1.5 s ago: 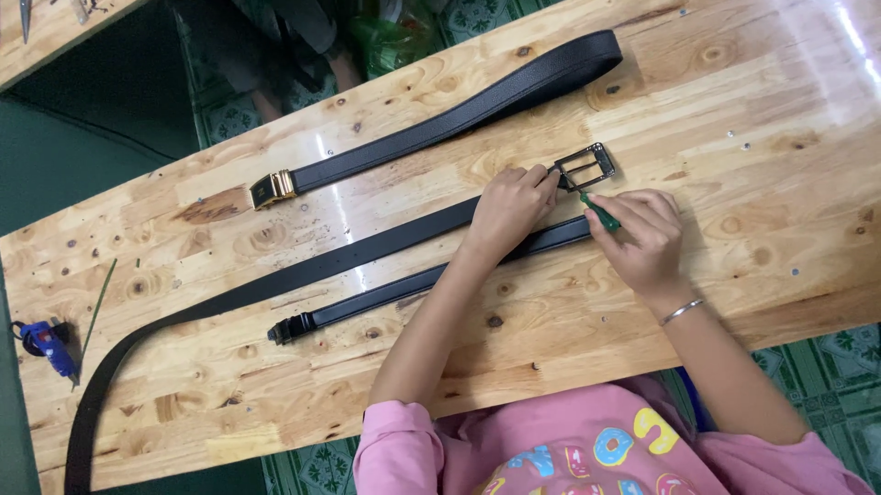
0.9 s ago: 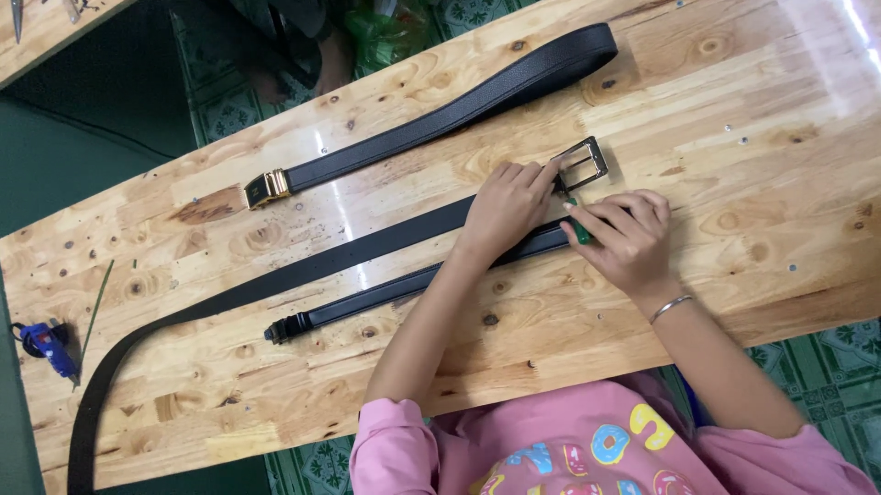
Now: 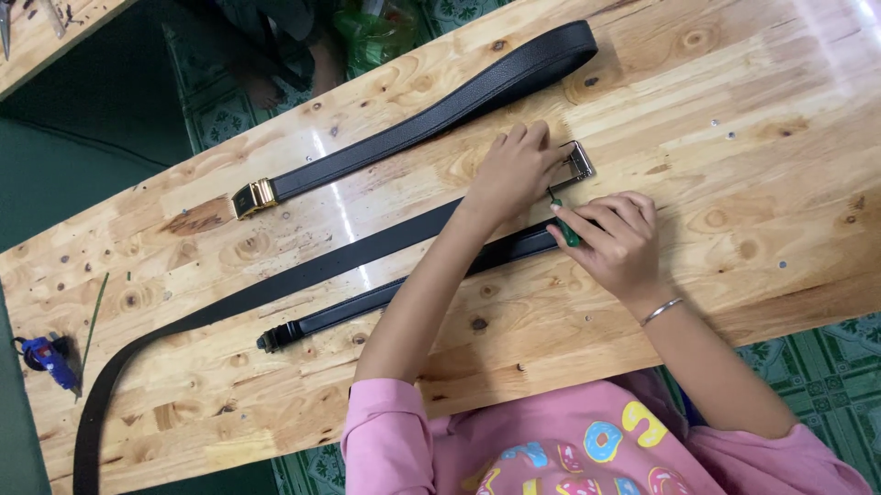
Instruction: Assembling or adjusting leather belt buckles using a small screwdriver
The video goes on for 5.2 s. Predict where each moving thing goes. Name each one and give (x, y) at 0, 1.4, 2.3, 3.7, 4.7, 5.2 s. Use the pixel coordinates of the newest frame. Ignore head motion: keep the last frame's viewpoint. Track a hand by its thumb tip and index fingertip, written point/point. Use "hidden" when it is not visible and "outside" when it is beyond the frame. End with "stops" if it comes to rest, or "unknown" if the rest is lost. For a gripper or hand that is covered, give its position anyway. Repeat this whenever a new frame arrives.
green-handled screwdriver: (562, 223) (563, 226) (562, 226) (573, 128) (600, 126) (599, 127)
black belt with silver pin buckle: (289, 281) (286, 283) (281, 287) (270, 290) (282, 277) (281, 276)
left hand: (564, 165)/(561, 158) (560, 160)/(555, 154) (553, 158)/(563, 146) (511, 207)/(494, 180) (510, 204)/(524, 181) (507, 205)/(531, 179)
right hand: (552, 223)/(557, 210) (552, 229)/(555, 213) (549, 229)/(554, 215) (595, 113)/(578, 124) (580, 122)/(597, 135) (576, 123)/(589, 132)

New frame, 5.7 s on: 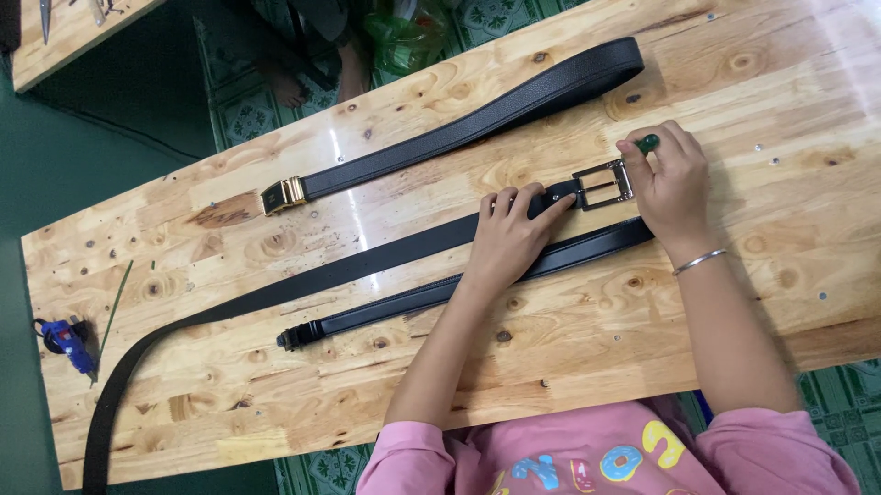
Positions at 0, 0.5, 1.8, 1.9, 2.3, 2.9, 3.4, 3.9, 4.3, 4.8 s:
green-handled screwdriver: (646, 144) (646, 143) (593, 184) (594, 184) (592, 189) stops
left hand: (546, 219)/(568, 198) (553, 220)/(569, 196) (531, 222)/(536, 209) stops
right hand: (621, 139)/(628, 148) (621, 138)/(628, 147) (578, 182)/(582, 184) (576, 183)/(581, 183) (571, 187)/(579, 186) (569, 187)/(579, 188) stops

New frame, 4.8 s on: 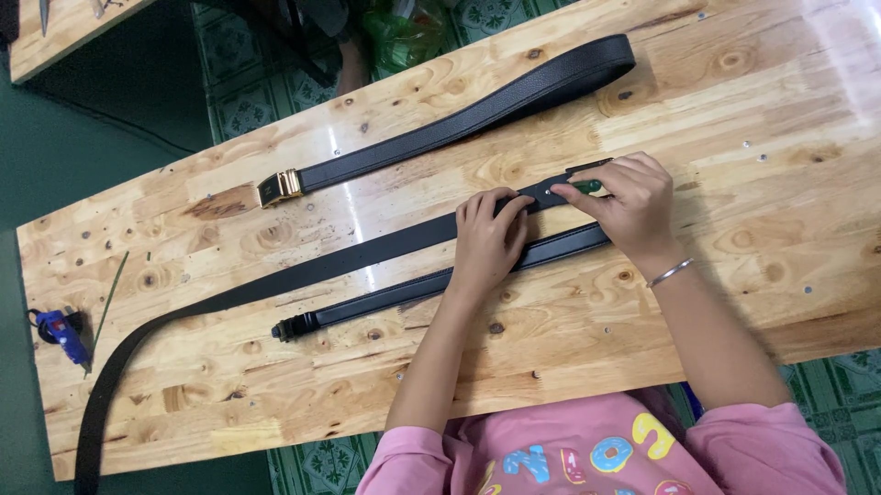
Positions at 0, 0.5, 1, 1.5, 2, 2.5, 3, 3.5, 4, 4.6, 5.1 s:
green-handled screwdriver: (584, 187) (679, 123) (691, 115) (688, 117) (686, 118) (687, 119) (684, 115) (683, 114) (684, 113) (677, 116) (710, 107)
black belt with gold buckle: (453, 127) (453, 127) (451, 129) (455, 125) (459, 123) (462, 123) (466, 128) (461, 113) (457, 118) (449, 124) (499, 155)
left hand: (521, 215)/(530, 203) (513, 222)/(520, 208) (290, 231)/(271, 177) (283, 205)/(283, 182) (291, 189)/(285, 164) (303, 213)/(290, 191) (296, 236)/(291, 205) (292, 221)/(292, 201) (479, 156)/(416, 62) (546, 88)/(530, 35) (592, 125)/(600, 80)
right hand: (559, 184)/(576, 183) (716, 96)/(697, 112) (735, 88)/(704, 103) (732, 90)/(699, 106) (727, 92)/(696, 110) (729, 89)/(701, 106) (725, 87)/(698, 104) (723, 85)/(698, 103) (724, 86)/(697, 102) (710, 86)/(684, 104) (743, 85)/(710, 100)

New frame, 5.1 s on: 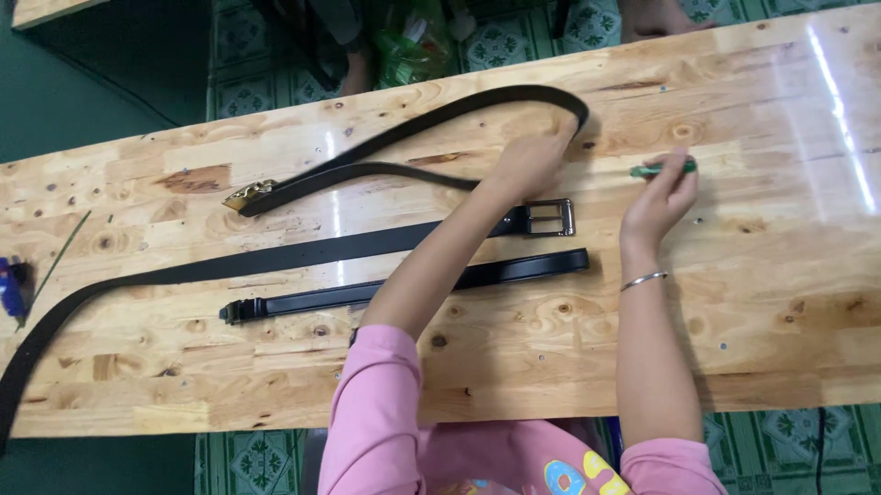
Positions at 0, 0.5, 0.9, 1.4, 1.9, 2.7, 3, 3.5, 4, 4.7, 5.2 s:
green-handled screwdriver: (655, 169) (597, 187) (587, 197) (581, 227) (595, 231) (600, 230) (617, 209) (624, 204) (587, 220) (619, 230) (639, 235)
black belt with gold buckle: (475, 182) (565, 187) (564, 202) (570, 182) (583, 190) (585, 230) (572, 222) (539, 185) (459, 201) (470, 236) (456, 241)
left hand: (557, 167)/(569, 129) (539, 251)/(582, 221) (520, 271)/(550, 235) (528, 277)/(539, 238) (521, 271)/(549, 245) (573, 259)/(577, 261) (516, 291)/(521, 247) (315, 232)/(331, 202) (225, 194)/(243, 182) (245, 230)/(254, 224) (208, 257)/(216, 235)
right hand: (683, 154)/(656, 162) (564, 189)/(566, 190) (563, 183)/(561, 202) (578, 183)/(566, 175) (595, 194)/(577, 167) (607, 180)/(575, 162) (622, 172)/(617, 131) (636, 171)/(639, 151) (602, 190)/(580, 179) (606, 236)/(599, 213) (645, 211)/(638, 156)

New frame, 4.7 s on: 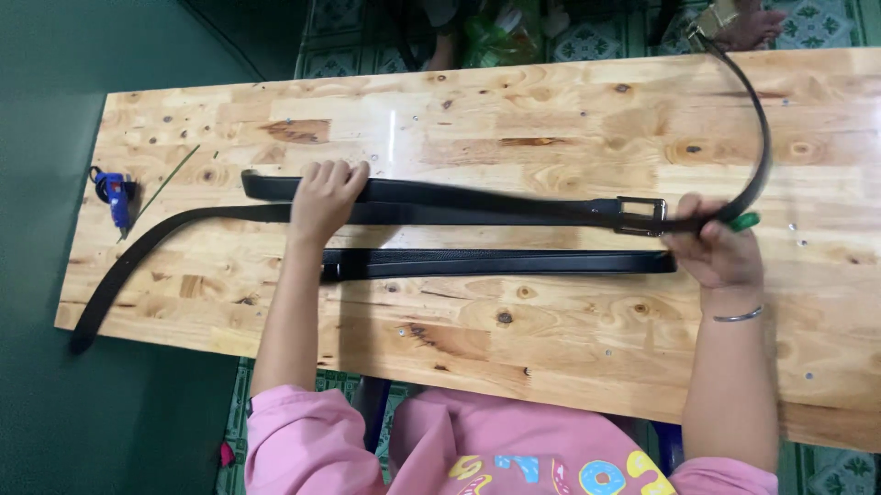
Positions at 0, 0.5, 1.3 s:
green-handled screwdriver: (723, 226) (751, 230) (752, 264)
black belt with gold buckle: (564, 210) (548, 214) (515, 190)
left hand: (348, 174)/(357, 169) (303, 197)/(314, 177) (239, 197)/(265, 188)
right hand: (707, 230)/(703, 207) (766, 205)/(766, 150) (741, 183)/(710, 199)

